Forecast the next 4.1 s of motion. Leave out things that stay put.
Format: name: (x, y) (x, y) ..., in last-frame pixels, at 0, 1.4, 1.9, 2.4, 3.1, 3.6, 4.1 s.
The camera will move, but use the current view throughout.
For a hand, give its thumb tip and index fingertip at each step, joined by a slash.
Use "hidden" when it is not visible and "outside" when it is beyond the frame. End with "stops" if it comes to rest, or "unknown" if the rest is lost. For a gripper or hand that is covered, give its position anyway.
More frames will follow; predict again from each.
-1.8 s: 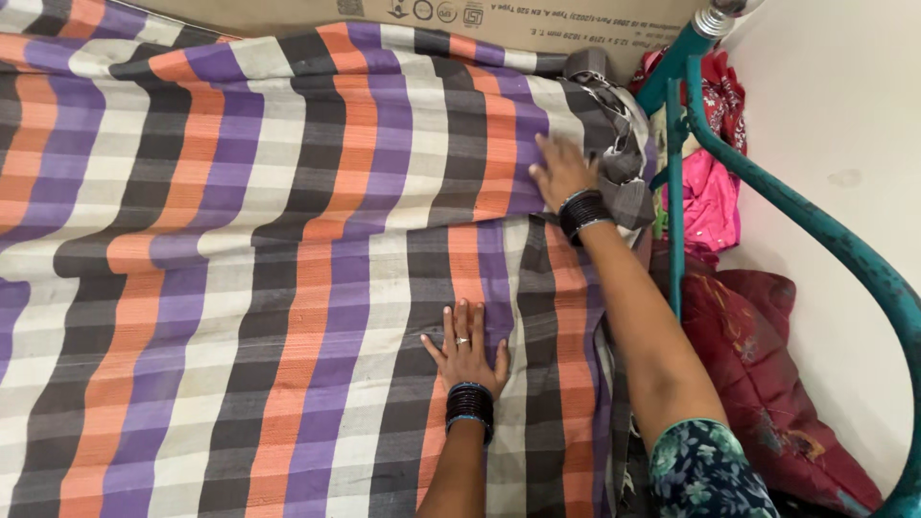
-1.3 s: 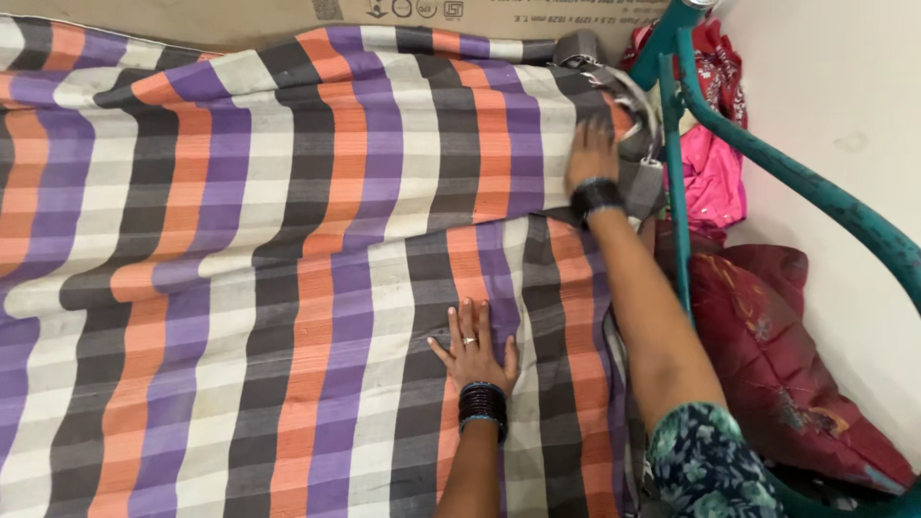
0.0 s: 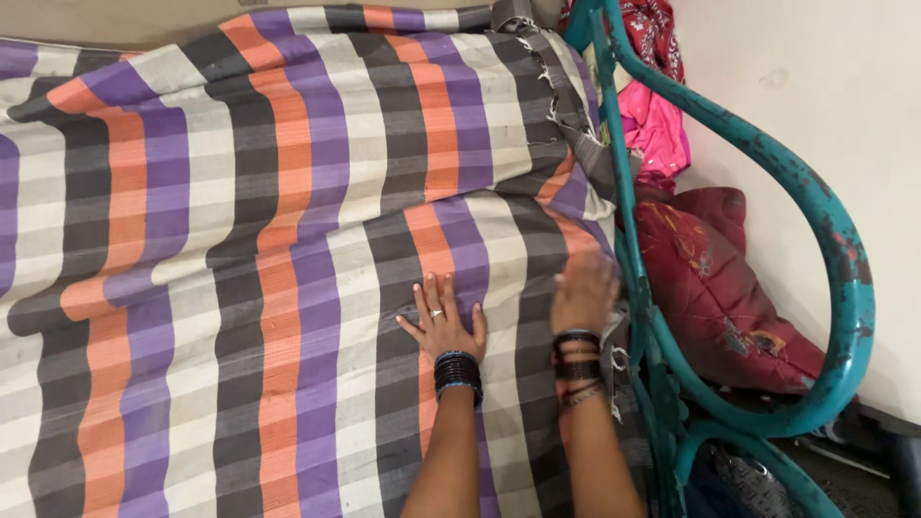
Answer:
striped checked bedsheet: (295, 266) (332, 380) (259, 499) outside outside outside outside
left hand: (474, 305)/(445, 273) (491, 338)/(466, 296) outside outside outside outside outside
right hand: (563, 279)/(588, 248) (552, 360)/(596, 333) (547, 372)/(572, 340) outside outside outside outside

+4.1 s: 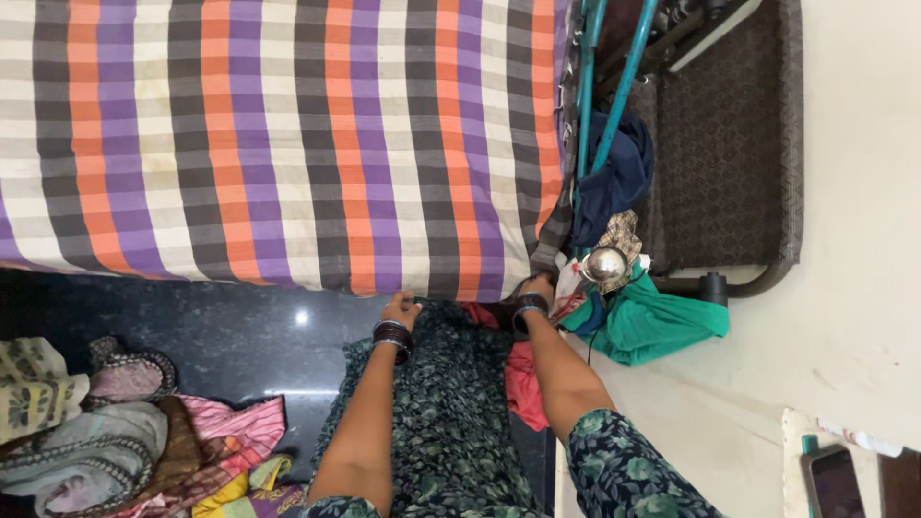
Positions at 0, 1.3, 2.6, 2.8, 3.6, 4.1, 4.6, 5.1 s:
striped checked bedsheet: (295, 144) (275, 156) (326, 183) (320, 193) (273, 212) (278, 229) (260, 216) (267, 245)
left hand: (423, 302)/(413, 290) (410, 288)/(407, 283) (402, 301)/(394, 299) (408, 298)/(390, 305) (321, 278)/(304, 271) (343, 340)/(344, 335) (309, 362)/(328, 364) (305, 396)/(318, 394)
right hand: (531, 272)/(543, 271) (529, 290)/(530, 293) (500, 293)/(485, 281) (494, 289)/(471, 283) (586, 284)/(569, 268) (603, 336)/(591, 316) (587, 364)/(563, 355) (591, 364)/(576, 349)

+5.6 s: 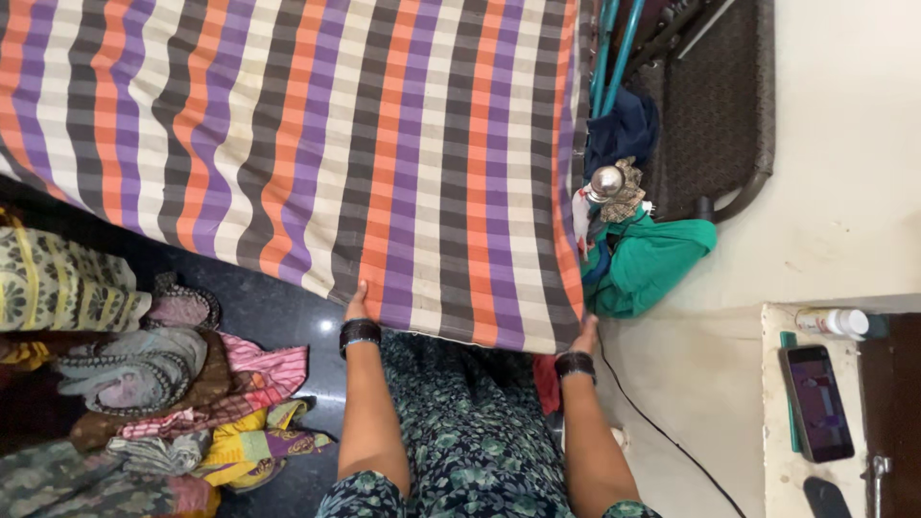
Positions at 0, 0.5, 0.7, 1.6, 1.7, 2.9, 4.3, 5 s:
striped checked bedsheet: (324, 151) (312, 131) (306, 133) (300, 95) (300, 95) (356, 86) (373, 101) (362, 116)
left hand: (358, 275)/(372, 278) (374, 283)/(375, 290) (374, 295)/(377, 300) (402, 262)/(406, 259) (404, 245)/(408, 244) (353, 218)/(379, 211) (362, 200)/(376, 193) (329, 209)/(343, 211)
right hand: (586, 307)/(577, 305) (576, 313)/(588, 306) (580, 320)/(597, 311) (508, 265)/(504, 257) (505, 248)/(501, 241) (522, 222)/(508, 210) (521, 226)/(508, 216) (483, 232)/(462, 232)

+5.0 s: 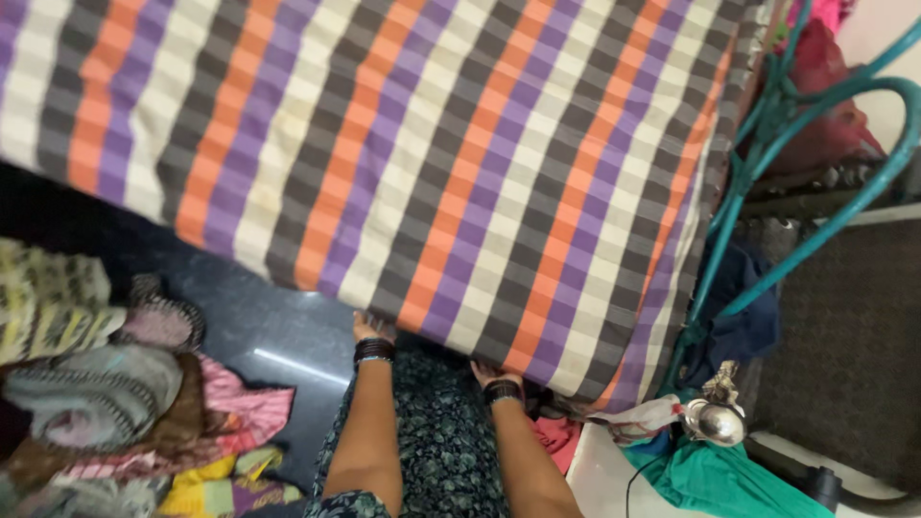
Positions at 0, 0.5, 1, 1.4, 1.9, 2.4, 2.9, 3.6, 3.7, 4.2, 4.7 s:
striped checked bedsheet: (410, 173) (394, 169) (394, 169) (327, 141) (307, 132) (300, 127) (279, 116) (233, 92) (233, 92) (196, 55) (126, 5)
left hand: (351, 306)/(366, 300) (273, 298)/(306, 292) (196, 258)/(233, 261) (158, 224)/(205, 233) (143, 201)/(189, 193) (160, 206)/(200, 201) (157, 203)/(195, 200) (50, 202)/(92, 201) (26, 199)/(70, 197) outside/(2, 154) outside
right hand: (522, 358)/(497, 344) (420, 321)/(384, 306) (347, 294)/(328, 280) (339, 282)/(325, 257) (347, 275)/(345, 252) (353, 277)/(355, 255) (344, 280)/(347, 258) (241, 254)/(229, 250) (212, 237)/(194, 231) (141, 197)/(127, 187) (127, 184)/(140, 163)

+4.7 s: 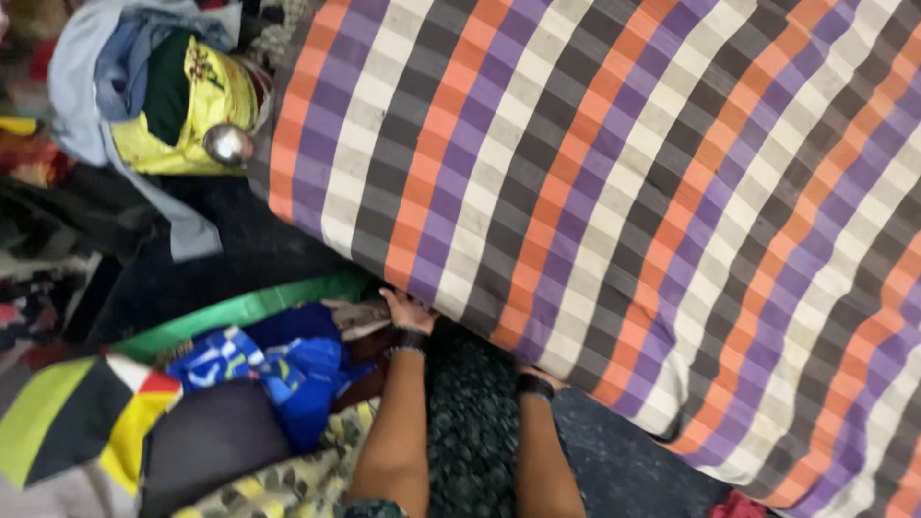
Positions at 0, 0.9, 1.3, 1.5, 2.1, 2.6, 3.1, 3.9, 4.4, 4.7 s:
striped checked bedsheet: (633, 209) (597, 184) (585, 187) (579, 178) (651, 110) (662, 64) (669, 45) (712, 58) (694, 67) (642, 42)
left hand: (377, 290)/(406, 274) (350, 242)/(369, 229) (318, 222)/(329, 207) (307, 216)/(311, 201) (317, 194)/(265, 162) (313, 151)/(282, 140) (296, 88)/(280, 84) (331, 19)/(310, 13) outside outside
right hand: (579, 371)/(564, 333) (554, 331)/(542, 309) (472, 300)/(453, 286) (412, 274)/(386, 262) (418, 223)/(418, 214) (436, 212)/(440, 148) (428, 174)/(438, 148) (417, 184)/(448, 149) (429, 139)/(446, 143) (371, 91)/(404, 89)

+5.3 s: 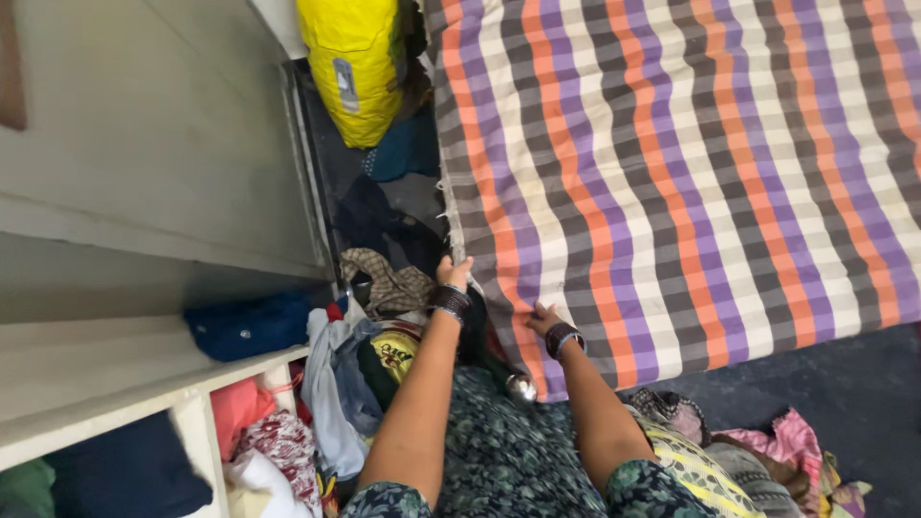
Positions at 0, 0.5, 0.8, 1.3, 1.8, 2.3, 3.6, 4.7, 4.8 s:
striped checked bedsheet: (676, 180) (689, 168) (675, 123) (679, 69) (655, 31) outside outside outside outside
left hand: (474, 250)/(467, 252) (489, 201)/(492, 201) (466, 134)/(465, 142) (443, 43)/(445, 53) outside outside outside outside outside
right hand: (517, 319)/(533, 294) (546, 283)/(551, 300) (548, 174)/(553, 178) (468, 86)/(469, 93) (472, 14)/(471, 25) outside outside outside outside

